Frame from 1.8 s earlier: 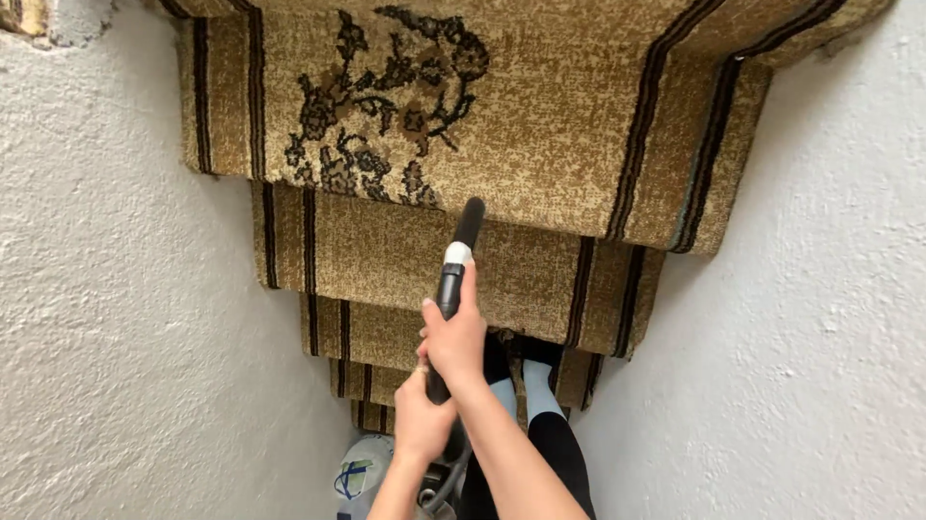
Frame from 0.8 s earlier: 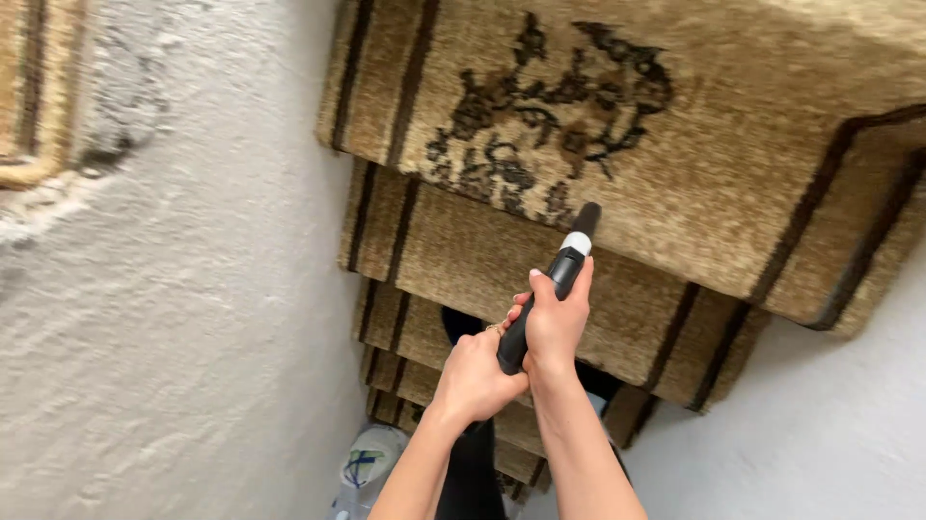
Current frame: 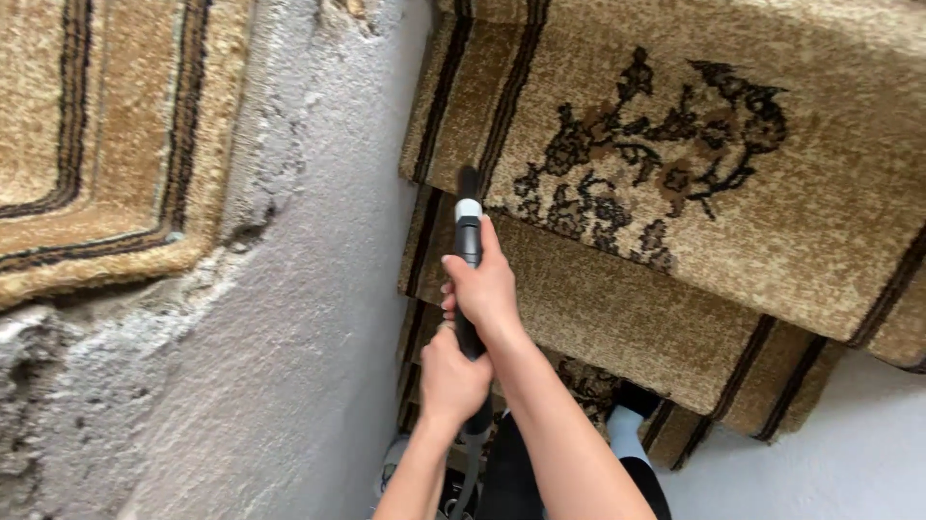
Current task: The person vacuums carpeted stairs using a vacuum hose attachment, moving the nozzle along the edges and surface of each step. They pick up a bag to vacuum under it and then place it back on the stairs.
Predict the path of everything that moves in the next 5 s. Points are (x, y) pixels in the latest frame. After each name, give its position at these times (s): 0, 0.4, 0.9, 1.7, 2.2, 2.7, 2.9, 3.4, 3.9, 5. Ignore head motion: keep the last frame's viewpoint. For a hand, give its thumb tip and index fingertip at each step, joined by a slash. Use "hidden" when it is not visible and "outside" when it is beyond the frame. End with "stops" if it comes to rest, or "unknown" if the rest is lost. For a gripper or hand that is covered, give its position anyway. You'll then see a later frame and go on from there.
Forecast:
vacuum hose with black handle and nozzle: (467, 257) (688, 308) (648, 279) (723, 272) (580, 200) (600, 180) (712, 187) (742, 208) (477, 126) (531, 272)
left hand: (492, 340)/(479, 344) (678, 405)/(658, 380) (636, 365)/(613, 340) (712, 364)/(683, 332) (578, 295)/(569, 281) (619, 274)/(596, 270) (718, 287)/(684, 277) (704, 286)/(686, 252) (472, 217)/(457, 182) (560, 358)/(548, 350)
right hand: (449, 259)/(483, 220) (665, 306)/(693, 274) (630, 260)/(675, 244) (699, 261)/(738, 235) (559, 202)/(602, 164) (576, 187)/(608, 144) (685, 191)/(723, 159) (719, 189)/(770, 176) (455, 123)/(502, 85) (517, 282)/(543, 229)

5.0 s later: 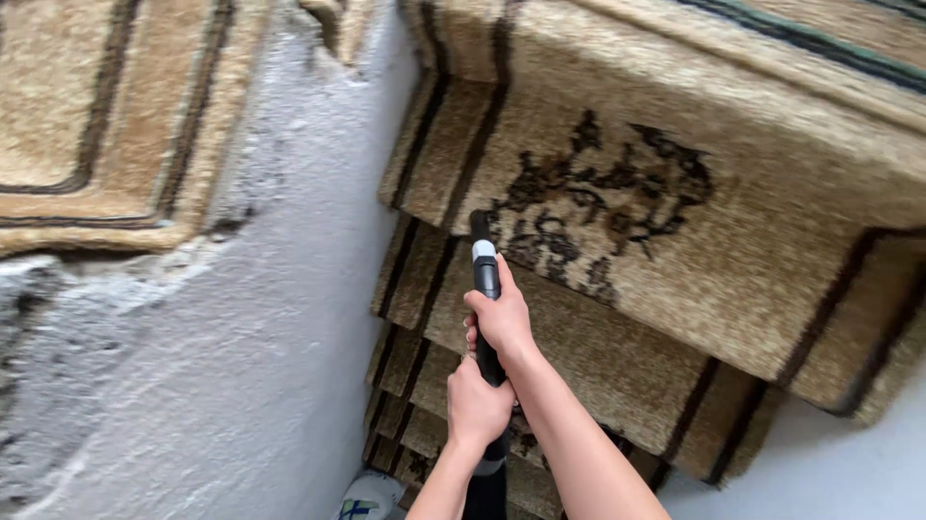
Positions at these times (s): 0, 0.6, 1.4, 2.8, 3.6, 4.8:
vacuum hose with black handle and nozzle: (488, 292) (730, 394) (566, 338) (699, 320) (652, 367) (437, 284)
left hand: (509, 375)/(500, 368) (713, 483)/(695, 424) (561, 425)/(546, 418) (720, 418)/(681, 391) (619, 445)/(596, 415) (446, 363)/(444, 360)
right hand: (471, 298)/(502, 253) (713, 389)/(736, 362) (552, 342)/(589, 302) (676, 323)/(706, 288) (632, 356)/(663, 334) (418, 295)/(451, 251)

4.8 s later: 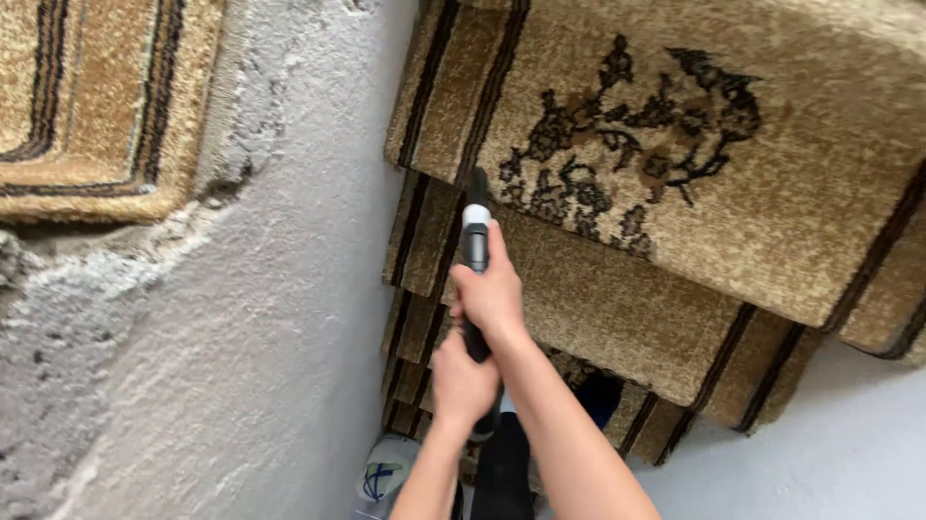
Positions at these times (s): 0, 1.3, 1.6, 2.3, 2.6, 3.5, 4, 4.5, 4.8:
vacuum hose with black handle and nozzle: (476, 263) (719, 388) (708, 386) (424, 322) (520, 339) (515, 362) (679, 460) (525, 398) (593, 420)
left hand: (491, 346)/(487, 344) (695, 423)/(683, 386) (680, 418)/(669, 403) (454, 364)/(443, 364) (535, 391)/(522, 386) (533, 417)/(522, 391) (649, 500)/(644, 477) (533, 464)/(529, 441) (591, 478)/(582, 454)
right hand: (458, 276)/(488, 225) (746, 355)/(763, 349) (725, 322)/(742, 321) (434, 265)/(428, 241) (514, 268)/(519, 251) (522, 288)/(529, 275) (688, 383)/(696, 379) (587, 338)/(596, 332) (589, 339)/(598, 331)

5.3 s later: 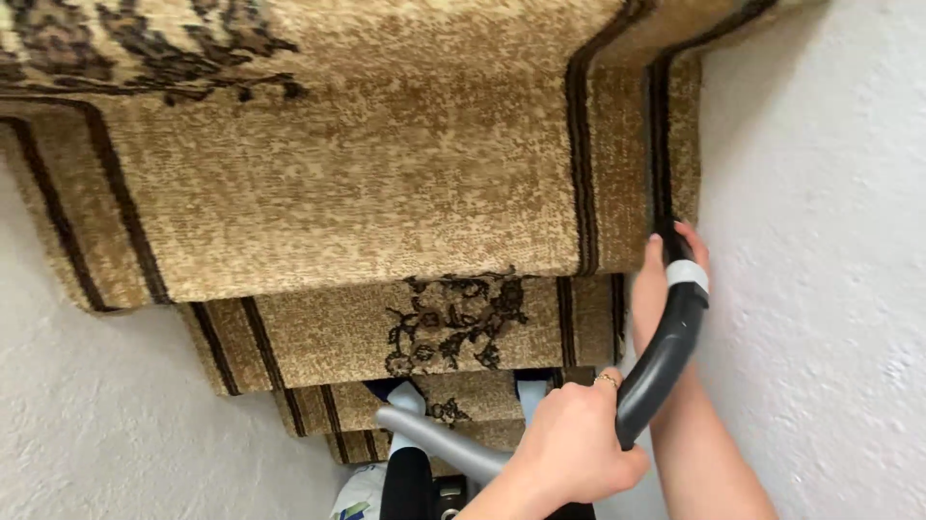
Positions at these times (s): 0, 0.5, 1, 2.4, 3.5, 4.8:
vacuum hose with black handle and nozzle: (661, 364) (438, 310) (155, 408) (318, 419) (326, 437) (282, 376)
left hand: (627, 453)/(611, 416) (382, 417)/(382, 378) (164, 472)/(154, 467) (325, 519)/(318, 485) (354, 486)/(340, 461) (308, 426)/(283, 409)
right hand: (660, 240)/(677, 229) (444, 183)/(452, 167) (169, 315)/(131, 282) (287, 298)/(287, 281) (276, 386)/(265, 369) (221, 313)/(213, 296)

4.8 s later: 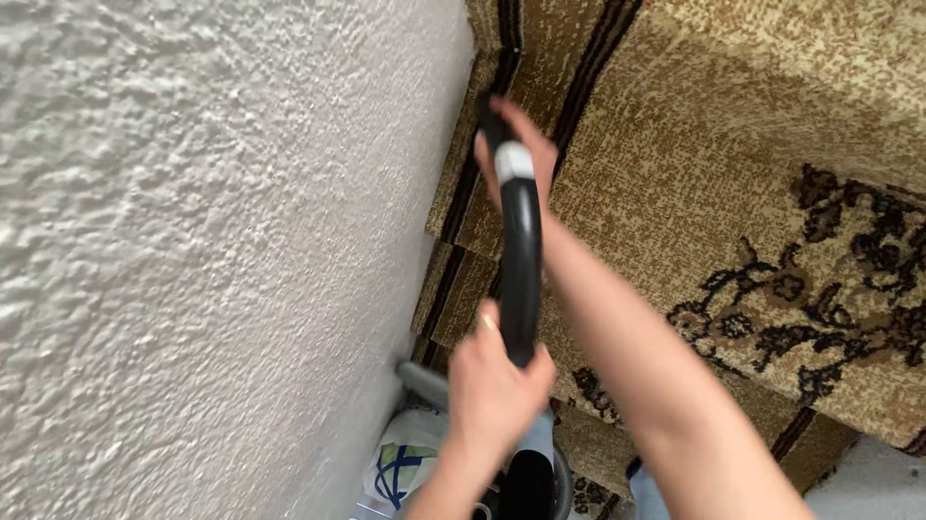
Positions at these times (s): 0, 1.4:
vacuum hose with black handle and nozzle: (521, 260) (876, 474)
left hand: (540, 346)/(495, 304) outside
right hand: (480, 135)/(492, 106) (828, 323)/(854, 298)

